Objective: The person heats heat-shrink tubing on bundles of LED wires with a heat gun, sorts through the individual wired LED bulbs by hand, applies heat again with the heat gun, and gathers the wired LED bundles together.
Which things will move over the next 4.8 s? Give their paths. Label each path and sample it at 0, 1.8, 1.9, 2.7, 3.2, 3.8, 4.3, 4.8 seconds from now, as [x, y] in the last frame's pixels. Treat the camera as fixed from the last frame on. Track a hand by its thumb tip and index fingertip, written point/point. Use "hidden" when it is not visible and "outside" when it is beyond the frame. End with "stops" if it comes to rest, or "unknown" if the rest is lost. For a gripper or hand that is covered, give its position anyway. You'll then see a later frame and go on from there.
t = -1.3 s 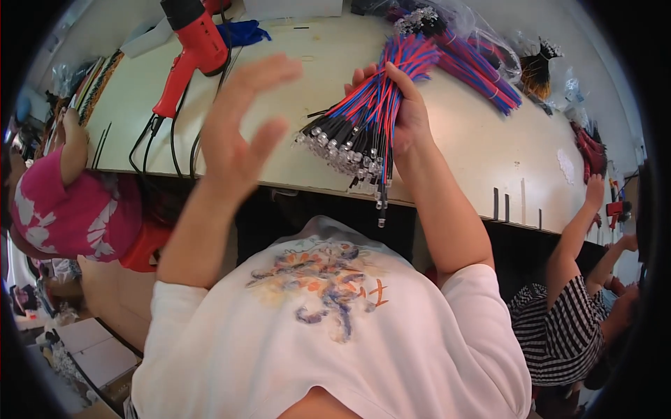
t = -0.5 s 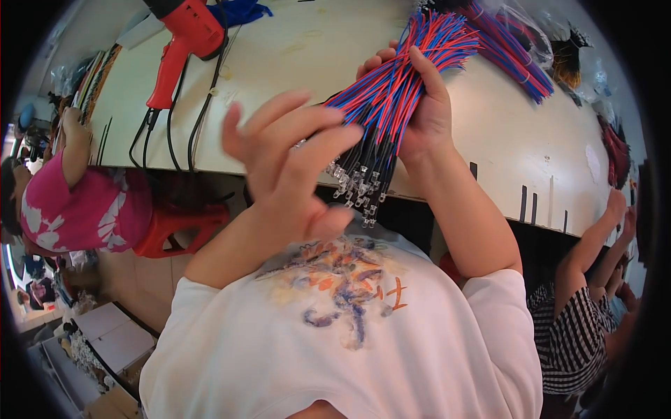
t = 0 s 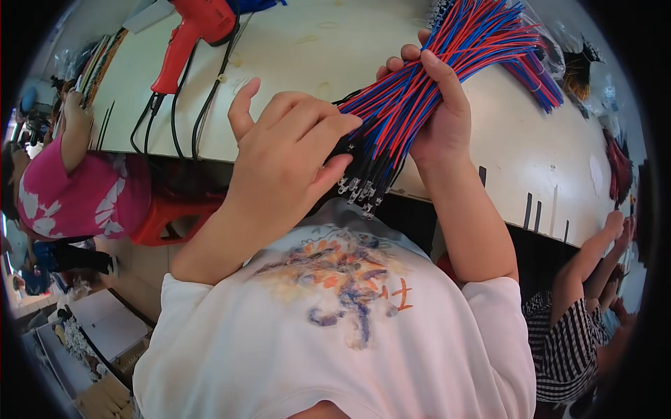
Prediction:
bundle of red and blue LED wires: [411, 89] [419, 82] [418, 81] [431, 81] [428, 83] [425, 86] [449, 50] [420, 15]
left hand: [336, 156]/[354, 127] [307, 211]/[323, 89] [317, 205]/[321, 88] [380, 165]/[377, 156] [377, 160]/[378, 152] [322, 56]/[373, 54] [434, 93]/outside [527, 34]/outside
right hand: [432, 56]/[423, 36] [453, 54]/[433, 50] [453, 53]/[432, 48] [473, 57]/[443, 43] [469, 57]/[447, 48] [455, 49]/[438, 41] [377, 83]/[397, 34] [350, 58]/[367, 26]

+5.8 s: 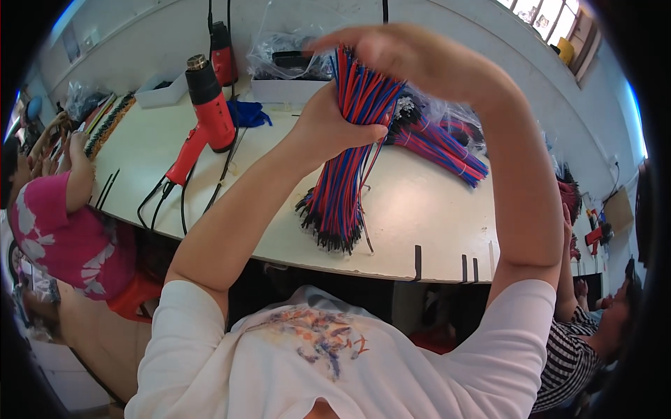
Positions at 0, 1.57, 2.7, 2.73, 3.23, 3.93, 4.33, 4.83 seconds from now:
bundle of red and blue LED wires: [349, 149] [350, 155] [327, 199] [330, 200] [315, 227] [350, 220] [344, 207] [337, 184]
left hand: [386, 133]/[381, 100] [370, 146]/[378, 118] [351, 89]/[355, 85] [356, 93]/[362, 89] [328, 123]/[350, 114] [312, 145]/[331, 163] [365, 218]/[347, 159] [308, 256]/[302, 167]
right hand: [361, 54]/[320, 35] [344, 221]/[357, 153] [405, 224]/[332, 193] [413, 216]/[325, 194] [369, 263]/[271, 232] [364, 196]/[349, 187] [350, 187]/[343, 189] [351, 158]/[321, 150]

